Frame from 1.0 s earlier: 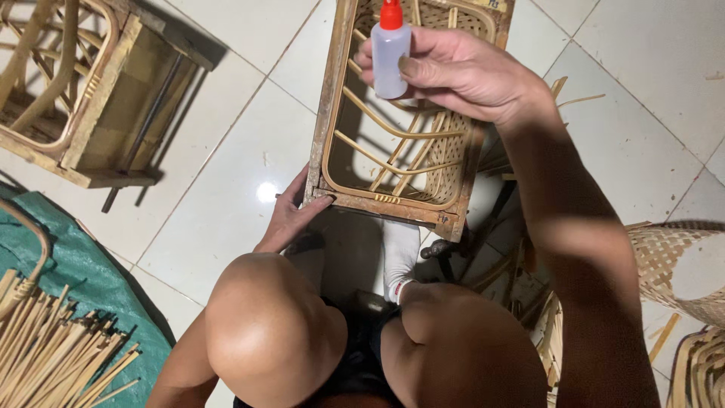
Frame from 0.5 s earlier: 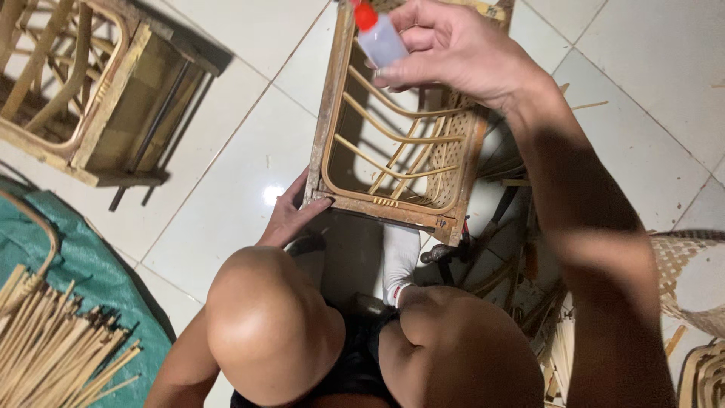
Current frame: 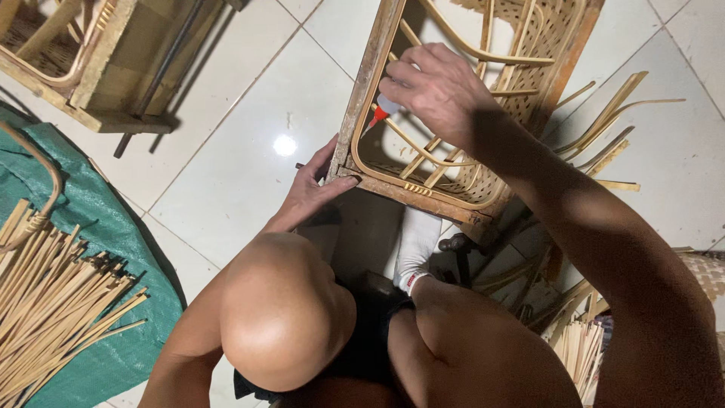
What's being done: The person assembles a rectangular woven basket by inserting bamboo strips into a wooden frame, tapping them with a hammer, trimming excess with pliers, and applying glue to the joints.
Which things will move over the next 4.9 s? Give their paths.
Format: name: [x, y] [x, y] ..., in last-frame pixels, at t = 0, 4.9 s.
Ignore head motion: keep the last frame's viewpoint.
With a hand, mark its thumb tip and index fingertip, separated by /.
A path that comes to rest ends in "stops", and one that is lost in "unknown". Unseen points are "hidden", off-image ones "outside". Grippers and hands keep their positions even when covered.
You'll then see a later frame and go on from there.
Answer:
right hand: [412, 92]/[389, 81] outside

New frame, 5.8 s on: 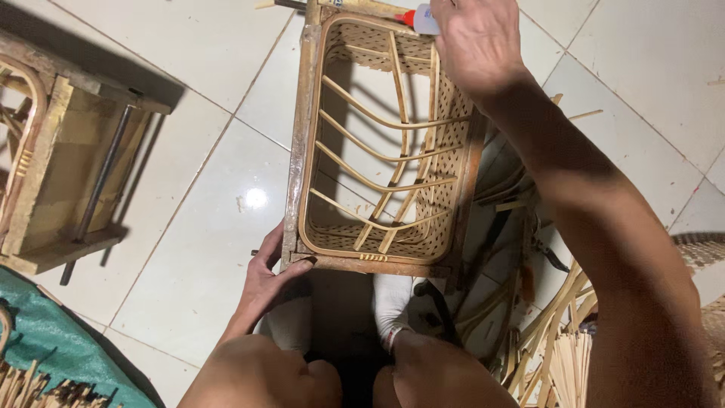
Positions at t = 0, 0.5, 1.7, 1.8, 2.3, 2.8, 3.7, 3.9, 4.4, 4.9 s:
small glue bottle with red cap: [424, 19] [402, 17] [548, 74] [538, 122] [518, 188] [530, 258] [608, 248] [630, 268] stops
left hand: [310, 267]/[289, 220] [311, 265]/[289, 218] [304, 263]/[284, 220] [305, 262]/[285, 219] [299, 265]/[285, 226] [301, 267]/[288, 229] [192, 234]/[202, 225] [342, 190]/[342, 171] [466, 295]/[473, 280] [464, 271]/[461, 259]
right hand: [452, 30]/outside [446, 14]/outside [534, 85]/[540, 81] [504, 132]/[505, 137] [484, 170]/[469, 176] [482, 237]/[470, 233] [563, 226]/[579, 229] [540, 298]/[546, 296] outside outside

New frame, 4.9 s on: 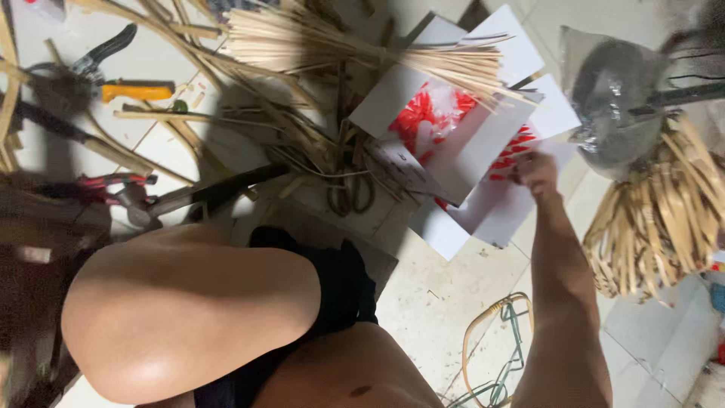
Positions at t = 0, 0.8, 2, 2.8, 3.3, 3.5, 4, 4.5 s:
small glue bottle with red cap: hidden hidden outside [17, 103] outside outside outside outside
large scissors with brass-colored handles: [348, 170] hidden hidden [361, 147] [401, 158] [379, 136] [126, 68] [109, 60]
left hand: [52, 190]/[54, 181] [150, 80]/[146, 38] outside outside/[20, 50] outside outside outside outside
right hand: [526, 143]/[529, 152] [449, 110]/[453, 103] [406, 12]/[402, 13] [359, 180]/[373, 158] [387, 196]/[390, 191] [349, 188]/[361, 160] [79, 178]/outside [46, 167]/outside

